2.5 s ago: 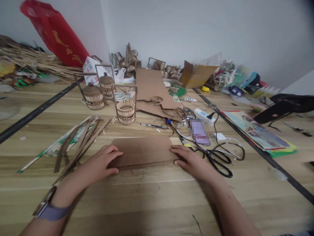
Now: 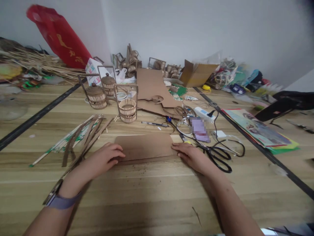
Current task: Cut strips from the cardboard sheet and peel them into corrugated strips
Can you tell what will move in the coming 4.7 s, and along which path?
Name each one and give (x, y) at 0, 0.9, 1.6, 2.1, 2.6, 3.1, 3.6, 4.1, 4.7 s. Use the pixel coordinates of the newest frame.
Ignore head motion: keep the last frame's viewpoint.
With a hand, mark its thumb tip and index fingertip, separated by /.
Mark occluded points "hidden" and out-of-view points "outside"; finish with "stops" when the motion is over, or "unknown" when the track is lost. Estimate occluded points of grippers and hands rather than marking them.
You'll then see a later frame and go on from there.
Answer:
left hand: (115, 159)/(124, 159) (116, 158)/(125, 157) (122, 156)/(124, 161) (133, 156)/(147, 153) (135, 158)/(148, 153) (134, 158)/(148, 154) (134, 158)/(147, 154) (134, 158)/(147, 154) (136, 155)/(146, 155)

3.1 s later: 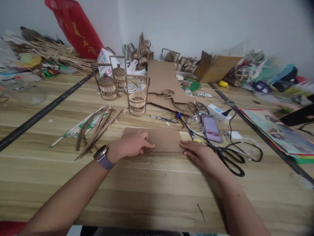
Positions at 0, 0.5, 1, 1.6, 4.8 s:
black and clear pen: (163, 119) (163, 119) (163, 119) (163, 119) (178, 150)
left hand: (141, 150)/(155, 148) (141, 150)/(154, 148) (141, 151)/(154, 148) (143, 148)/(153, 149) (143, 148)/(162, 151)
right hand: (185, 151)/(178, 145) (185, 151)/(178, 145) (184, 151)/(178, 145) (185, 151)/(178, 145) (164, 153)/(162, 153)

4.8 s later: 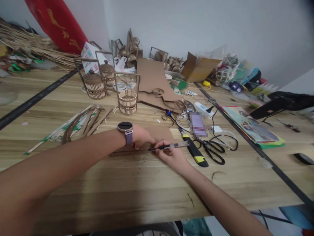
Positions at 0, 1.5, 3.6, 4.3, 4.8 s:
black and clear pen: (169, 146) (174, 146) (170, 153) (166, 154) (165, 154)
right hand: (156, 150)/(155, 150) (161, 149)/(160, 149) (162, 145)/(156, 143) (159, 148)/(158, 146) (158, 148)/(158, 147)

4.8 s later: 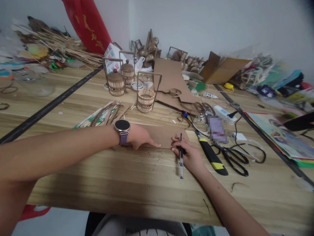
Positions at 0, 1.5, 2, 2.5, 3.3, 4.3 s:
black and clear pen: (181, 155) (146, 152) (147, 153) (160, 154) (168, 149) (173, 125)
left hand: (135, 145)/(161, 147) (146, 143)/(160, 138) (139, 142)/(156, 148) unknown
right hand: (172, 148)/(172, 148) (134, 150)/(130, 149) (135, 150)/(130, 149) (145, 151)/(143, 151) (152, 150)/(151, 150) (182, 131)/(183, 131)

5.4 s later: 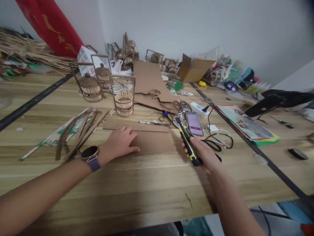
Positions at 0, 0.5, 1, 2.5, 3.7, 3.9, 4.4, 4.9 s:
rectangular cardboard sheet: (145, 142) (142, 146) (146, 148) (144, 154) (139, 150) (136, 149) (134, 148) (134, 147)
black and yellow utility knife: (188, 143) (176, 139) (185, 136) (210, 174) (161, 148) (159, 151) (145, 153) (139, 157)
left hand: (139, 149)/(134, 139) (137, 163)/(137, 139) (136, 163)/(135, 142) (136, 173)/(139, 144) (128, 168)/(133, 140) (128, 167)/(132, 139) (132, 145)/(130, 132) (133, 145)/(133, 133)
right hand: (189, 137)/(184, 142) (173, 129)/(170, 136) (184, 129)/(180, 131) (208, 164)/(202, 163) (158, 143)/(156, 141) (156, 146)/(154, 143) (144, 156)/(144, 153) (140, 158)/(141, 154)

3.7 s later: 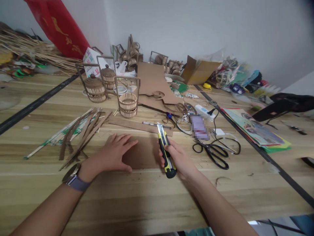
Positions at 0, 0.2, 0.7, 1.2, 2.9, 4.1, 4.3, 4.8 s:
black and yellow utility knife: (166, 152) (164, 155) (150, 156) (144, 159) (137, 160) (139, 161) (140, 161) (143, 163)
left hand: (131, 171)/(136, 142) (131, 170)/(135, 141) (135, 147)/(133, 133) (136, 147)/(136, 135) (139, 145)/(136, 134) stops
right hand: (162, 146)/(160, 144) (160, 149)/(158, 146) (148, 159)/(147, 156) (143, 161)/(144, 157) (146, 160)/(143, 161) (147, 161)/(144, 160) (148, 161)/(145, 162) (152, 161)/(147, 162)

